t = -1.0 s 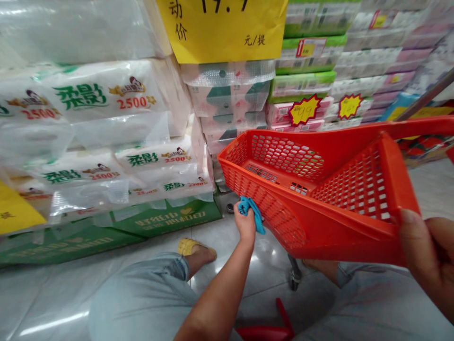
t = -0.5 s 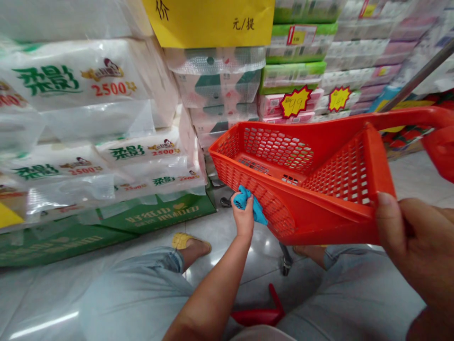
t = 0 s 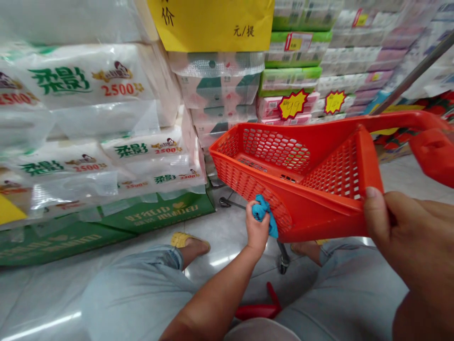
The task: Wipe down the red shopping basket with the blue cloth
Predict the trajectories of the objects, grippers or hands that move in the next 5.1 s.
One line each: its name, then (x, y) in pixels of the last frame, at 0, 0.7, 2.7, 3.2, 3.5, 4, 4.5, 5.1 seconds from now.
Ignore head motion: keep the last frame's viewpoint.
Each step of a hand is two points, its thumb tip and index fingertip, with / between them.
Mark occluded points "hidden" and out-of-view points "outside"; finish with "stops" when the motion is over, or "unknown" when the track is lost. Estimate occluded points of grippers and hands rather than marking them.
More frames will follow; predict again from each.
red shopping basket cart: (298, 175) (300, 174) hidden (279, 165) (282, 168) (290, 176) (287, 179) (285, 181)
blue cloth: (265, 213) (280, 237) hidden (227, 195) (215, 202) (214, 206) (226, 213) (234, 207)
left hand: (267, 213)/(259, 205) (282, 240)/(279, 228) unknown

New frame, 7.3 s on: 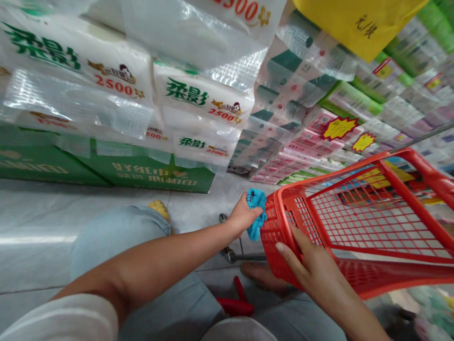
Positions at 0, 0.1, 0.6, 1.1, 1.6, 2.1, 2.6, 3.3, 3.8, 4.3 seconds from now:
red shopping basket cart: (348, 223) (347, 221) (349, 227) (352, 235) (340, 224) (330, 211) (333, 215) (331, 216) (325, 212) (329, 208)
blue cloth: (256, 210) (266, 205) (270, 204) (263, 216) (262, 217) (265, 217) (277, 220) (270, 215) (274, 206) (298, 201)
left hand: (263, 212)/(262, 199) (266, 213)/(268, 192) (265, 215)/(275, 197) (262, 221)/(272, 212) (260, 221)/(270, 214) (265, 218)/(272, 209) (283, 230)/(278, 210) (274, 217)/(276, 210) (278, 206)/(278, 196) (295, 211)/(304, 197)
right hand: (282, 245)/(284, 238) (281, 234)/(283, 226) (290, 250)/(288, 241) (302, 294)/(286, 273) (283, 276)/(277, 249) (283, 277)/(277, 246) (292, 303)/(287, 256) (297, 305)/(292, 267) (297, 314)/(294, 271) (307, 296)/(305, 258)

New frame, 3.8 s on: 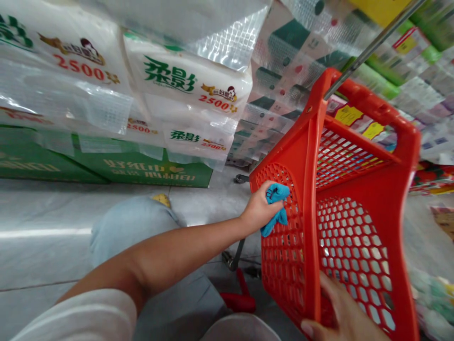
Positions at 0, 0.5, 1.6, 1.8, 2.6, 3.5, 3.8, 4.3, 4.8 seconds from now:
red shopping basket cart: (330, 208) (335, 205) (328, 196) (330, 193) (327, 196) (335, 206) (332, 204) (330, 201) (329, 201)
blue cloth: (275, 203) (302, 198) (261, 187) (284, 196) (273, 170) (273, 185) (305, 215) (300, 206) (271, 178)
left hand: (279, 203)/(280, 192) (298, 208)/(308, 193) (265, 184)/(265, 175) (280, 203)/(281, 189) (271, 172)/(274, 160) (266, 191)/(277, 178) (302, 214)/(310, 209) (292, 203)/(301, 197) (270, 178)/(275, 166)
right hand: (300, 315)/(296, 269) (310, 297)/(307, 257) (316, 243)/(317, 219) (318, 240)/(318, 218) (317, 243)/(316, 219) (334, 239)/(339, 252) (332, 240)/(334, 246) (329, 240)/(333, 248) (325, 241)/(330, 246)

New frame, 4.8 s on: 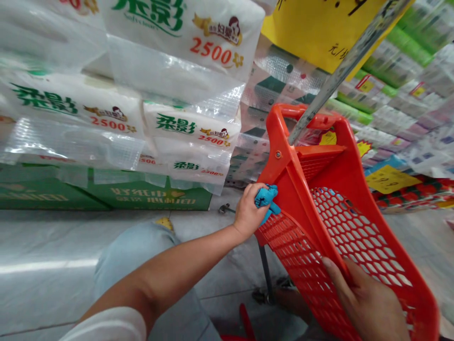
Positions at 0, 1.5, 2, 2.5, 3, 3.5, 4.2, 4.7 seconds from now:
red shopping basket cart: (326, 223) (342, 231) (343, 229) (348, 230) (343, 226) (353, 224) (369, 222) (364, 225)
blue cloth: (267, 201) (262, 171) (260, 186) (242, 213) (269, 191) (296, 192) (274, 140) (312, 164)
left hand: (267, 201)/(270, 189) (262, 185)/(268, 172) (263, 183)/(259, 173) (246, 198)/(243, 198) (271, 191)/(271, 179) (281, 186)/(305, 177) (287, 140)/(282, 130) (311, 174)/(319, 163)
right hand: (326, 266)/(334, 271) (325, 260)/(323, 269) (329, 261)/(325, 267) (332, 260)/(330, 267) (351, 269)/(347, 274) unknown

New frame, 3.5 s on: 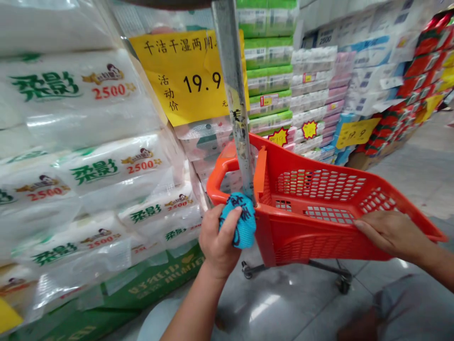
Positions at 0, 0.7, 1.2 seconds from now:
blue cloth: (240, 219) (203, 197) (225, 203)
left hand: (233, 218)/(234, 208) (210, 192)/(207, 185) (226, 211)/(231, 197)

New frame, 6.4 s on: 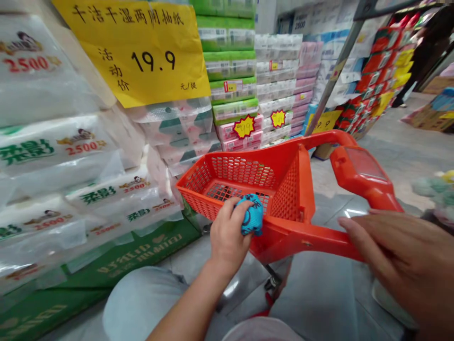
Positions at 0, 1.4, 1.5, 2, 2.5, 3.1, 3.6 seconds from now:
red shopping basket cart: (266, 194) (261, 177) (260, 176) (257, 176) (257, 177) (256, 180) (258, 181)
blue cloth: (250, 214) (269, 199) (255, 197) (233, 196) (257, 210) (252, 217) (234, 211)
left hand: (256, 226)/(261, 207) (263, 202)/(269, 193) (255, 199)/(259, 191) (238, 201)/(235, 191) (255, 218)/(257, 206) (251, 223)/(251, 211) (231, 214)/(230, 204)
right hand: (333, 229)/(338, 229) (301, 175)/(318, 183) (300, 175)/(318, 183) (302, 174)/(319, 185) (301, 176)/(320, 186) (303, 177)/(322, 187) (304, 178)/(316, 187)

